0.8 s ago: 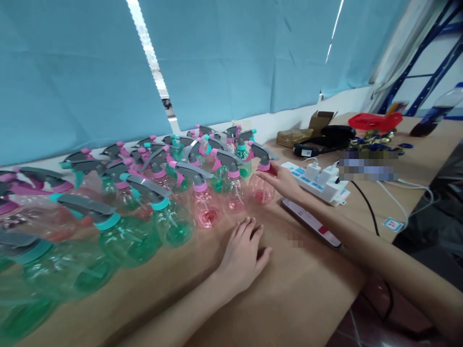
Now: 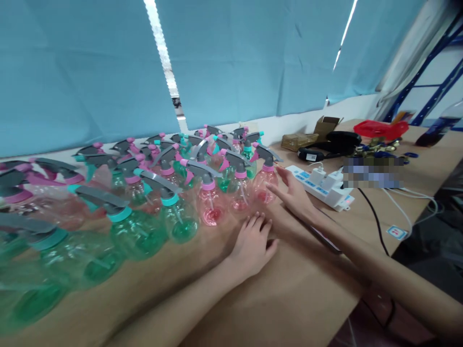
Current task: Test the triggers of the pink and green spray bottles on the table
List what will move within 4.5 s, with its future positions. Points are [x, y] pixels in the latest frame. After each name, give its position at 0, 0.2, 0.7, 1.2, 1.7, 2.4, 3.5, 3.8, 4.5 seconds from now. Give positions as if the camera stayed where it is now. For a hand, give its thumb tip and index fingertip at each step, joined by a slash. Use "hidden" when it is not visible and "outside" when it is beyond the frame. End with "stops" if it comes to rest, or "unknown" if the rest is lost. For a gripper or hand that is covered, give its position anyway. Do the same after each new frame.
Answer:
green spray bottle: hidden hidden outside outside outside hidden [181, 299] [171, 293] [177, 282]
left hand: [277, 240]/[272, 223] [269, 251]/[266, 234] outside/[148, 329] unknown
right hand: [267, 187]/[275, 167] [266, 222]/[270, 195] [106, 346]/[94, 332] outside unknown

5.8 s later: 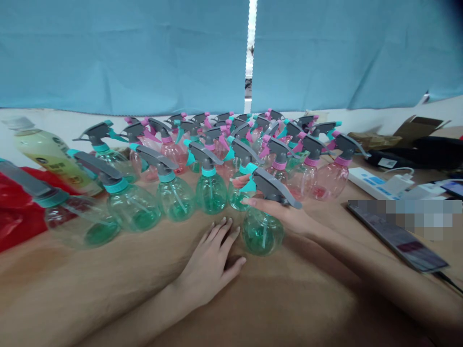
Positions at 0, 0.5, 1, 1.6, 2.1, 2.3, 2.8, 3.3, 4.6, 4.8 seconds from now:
right hand: [247, 203]/[239, 176] [247, 204]/[239, 173] [247, 201]/[239, 182] [246, 198]/[244, 192] [249, 198]/[251, 200] [249, 199]/[244, 185] [249, 199]/[243, 178] [250, 199]/[243, 177] [249, 196]/[251, 198] [250, 195]/[255, 203]

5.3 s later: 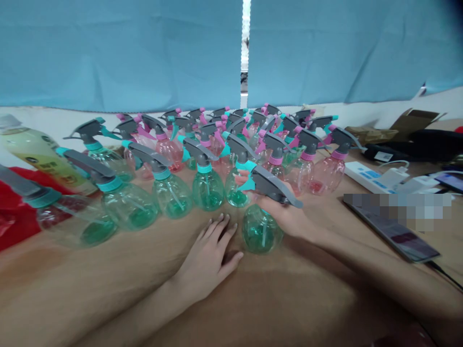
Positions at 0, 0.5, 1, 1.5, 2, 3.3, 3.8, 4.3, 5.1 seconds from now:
right hand: [251, 198]/[253, 197] [253, 200]/[243, 192] [253, 203]/[234, 191] [253, 203]/[233, 187] [249, 200]/[235, 184] [247, 201]/[239, 186] [247, 200]/[239, 188] [247, 200]/[240, 190] [245, 196]/[241, 192]

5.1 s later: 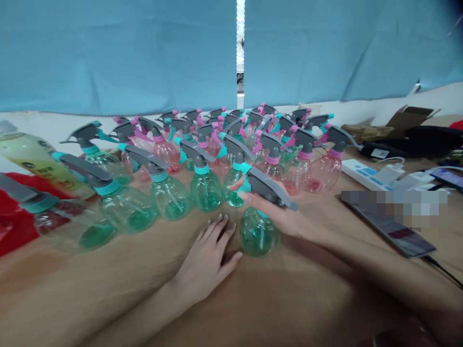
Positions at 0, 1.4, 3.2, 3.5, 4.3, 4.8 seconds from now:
green spray bottle: [260, 228] [177, 255] hidden [7, 248] stops
green spray bottle: [70, 222] [70, 222] [64, 241] [52, 266] [182, 275] [249, 253]
left hand: [240, 253]/[235, 226] [188, 274]/[163, 237] unknown
right hand: [242, 197]/[238, 192] [117, 244]/[123, 229] outside outside [148, 334]/[143, 233] [217, 253]/[213, 224]

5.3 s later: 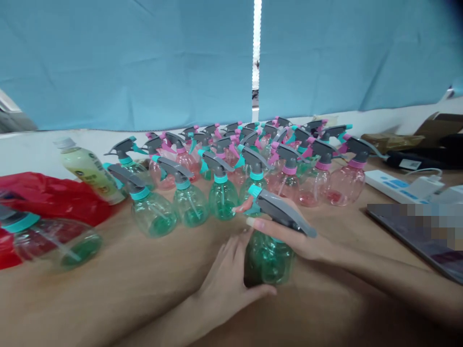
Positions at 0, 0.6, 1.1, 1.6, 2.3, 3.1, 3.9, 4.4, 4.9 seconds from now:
green spray bottle: [271, 253] [269, 235] [271, 234] [269, 235] [269, 236] [270, 236] stops
left hand: [276, 290]/[257, 232] [259, 273]/[251, 235] [259, 273]/[252, 236] [258, 271]/[252, 237] stops
right hand: [249, 225]/[247, 220] [253, 209]/[250, 214] [259, 204]/[259, 215] [256, 208]/[245, 194] [256, 209]/[246, 189] [258, 209]/[247, 196] [254, 204]/[252, 209] [259, 203]/[257, 210] [260, 210]/[249, 197]

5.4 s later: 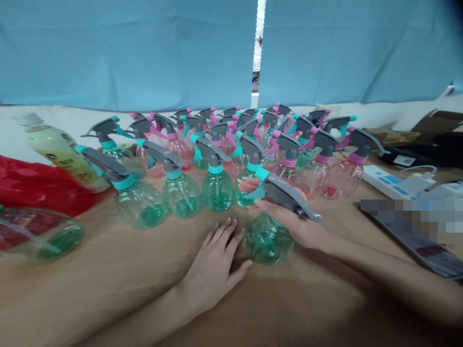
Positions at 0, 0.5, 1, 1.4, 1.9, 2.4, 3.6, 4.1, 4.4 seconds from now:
right hand: [256, 205]/[244, 184] [256, 205]/[245, 183] [256, 205]/[245, 185] [256, 205]/[243, 191] [253, 201]/[253, 205] [256, 199]/[257, 206] [257, 203]/[246, 188] [256, 204]/[247, 190] [257, 205]/[248, 192]

